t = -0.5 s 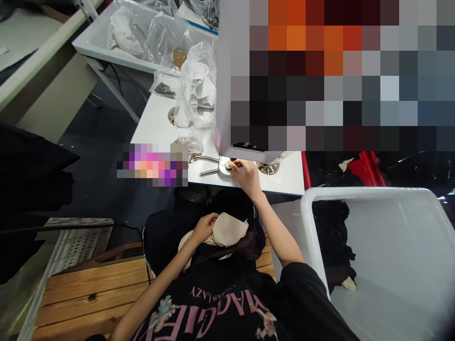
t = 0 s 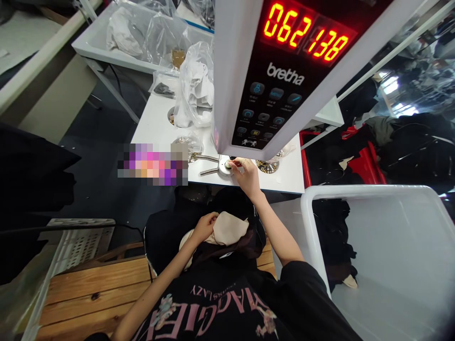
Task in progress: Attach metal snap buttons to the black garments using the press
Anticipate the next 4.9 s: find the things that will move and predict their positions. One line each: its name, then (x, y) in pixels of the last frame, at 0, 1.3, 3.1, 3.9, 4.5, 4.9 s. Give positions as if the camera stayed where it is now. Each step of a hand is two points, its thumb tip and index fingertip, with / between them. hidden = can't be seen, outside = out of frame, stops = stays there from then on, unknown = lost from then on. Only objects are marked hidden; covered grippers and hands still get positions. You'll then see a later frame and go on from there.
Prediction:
black garment with white piping: hidden hidden hidden hidden (211, 229) (214, 241)
brown garment with beige pocket lining: (226, 237) (219, 243) hidden hidden hidden hidden
left hand: (218, 220)/(221, 221) (191, 237)/(193, 222) unknown
right hand: (231, 163)/(229, 164) (228, 222)/(227, 201) unknown

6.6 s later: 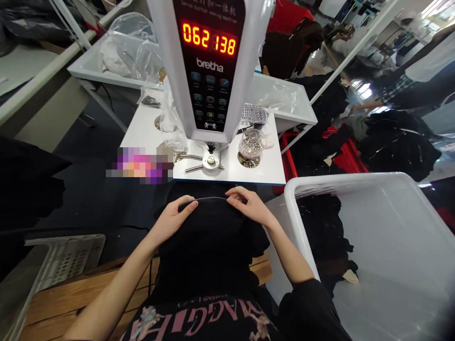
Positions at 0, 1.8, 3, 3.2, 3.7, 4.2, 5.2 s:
black garment with white piping: (212, 229) (209, 231) (208, 239) (206, 240) (208, 239) (211, 236) (201, 225)
right hand: (229, 200)/(226, 195) (202, 273)/(195, 284) (227, 234)/(233, 229) (220, 227)/(219, 218) (225, 213)/(224, 210) (223, 215)/(221, 215) (221, 198)/(218, 195)

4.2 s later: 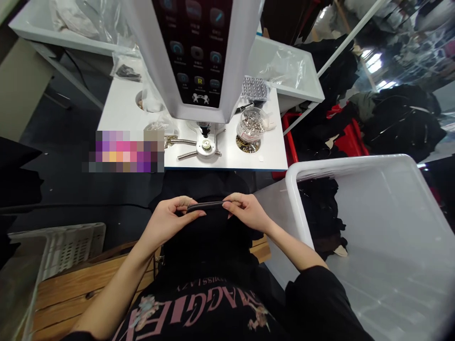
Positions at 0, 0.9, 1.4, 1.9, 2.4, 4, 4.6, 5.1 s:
black garment with white piping: (210, 229) (199, 218) (196, 220) (196, 221) (197, 221) (204, 205) (203, 193) (205, 195)
left hand: (206, 213)/(197, 209) (184, 202)/(180, 202) (183, 203)/(180, 201) (182, 204)/(179, 203) (183, 203)/(180, 203) (196, 160)/(199, 162) (198, 142)/(197, 149) (195, 143)/(191, 148)
right hand: (223, 207)/(221, 206) (220, 189)/(215, 186) (211, 194)/(203, 194) (212, 194)/(204, 192) (211, 197)/(203, 195) (216, 155)/(217, 163) (210, 142)/(212, 148) (217, 145)/(221, 151)

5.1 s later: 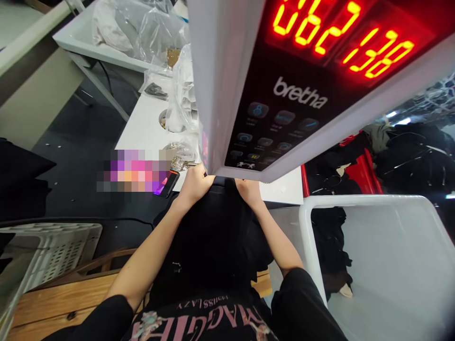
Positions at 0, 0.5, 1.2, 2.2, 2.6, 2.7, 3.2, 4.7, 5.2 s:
black garment with white piping: (217, 232) (217, 232) (219, 234) (219, 238) (219, 237) (219, 239) (216, 278) (211, 246) (231, 311)
left hand: (214, 174)/(209, 179) (214, 172)/(211, 182) (222, 178)/(224, 171) (223, 180)/(223, 173) (223, 179)/(222, 169) (221, 180)/(218, 171) (194, 249)/(200, 256) (157, 249)/(156, 238) unknown
right hand: (235, 175)/(238, 182) (234, 175)/(237, 184) (227, 179)/(226, 170) (228, 179)/(226, 169) (228, 179)/(228, 172) (229, 181)/(231, 177) (254, 247)/(244, 252) (243, 240)/(257, 212) outside/(232, 290)

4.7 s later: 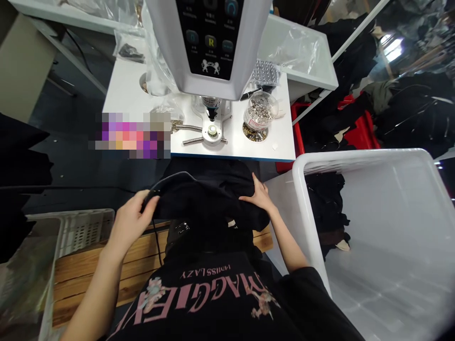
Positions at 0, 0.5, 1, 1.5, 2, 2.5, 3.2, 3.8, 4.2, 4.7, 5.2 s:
black garment with white piping: (210, 201) (219, 216) (216, 208) (218, 215) (207, 217) (215, 212) (213, 214) (209, 214) (208, 215) (207, 214) (207, 211)
right hand: (240, 198)/(252, 173) (235, 229)/(222, 208) (191, 215)/(198, 193) (219, 229)/(216, 222) (249, 201)/(247, 191) (270, 241)/(268, 237) (250, 186)/(253, 190) (230, 194)/(224, 184) (228, 186)/(224, 184) (232, 178)/(227, 176) (232, 170)/(225, 169)

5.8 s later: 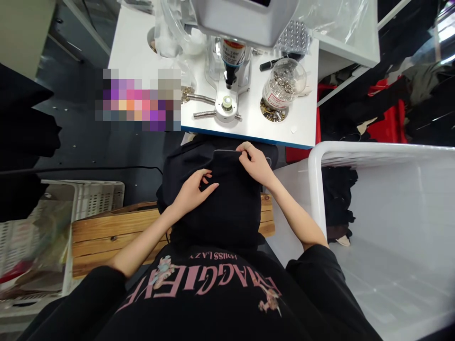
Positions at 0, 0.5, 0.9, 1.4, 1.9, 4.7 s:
left hand: (216, 184)/(212, 173) (222, 195)/(217, 183) (217, 213)/(217, 202) (211, 190)/(224, 181) (211, 187)/(220, 177) unknown
right hand: (243, 153)/(237, 154) (260, 154)/(258, 156) (267, 165)/(261, 172) (225, 203)/(224, 203) (154, 129)/(148, 105) (248, 196)/(240, 190)

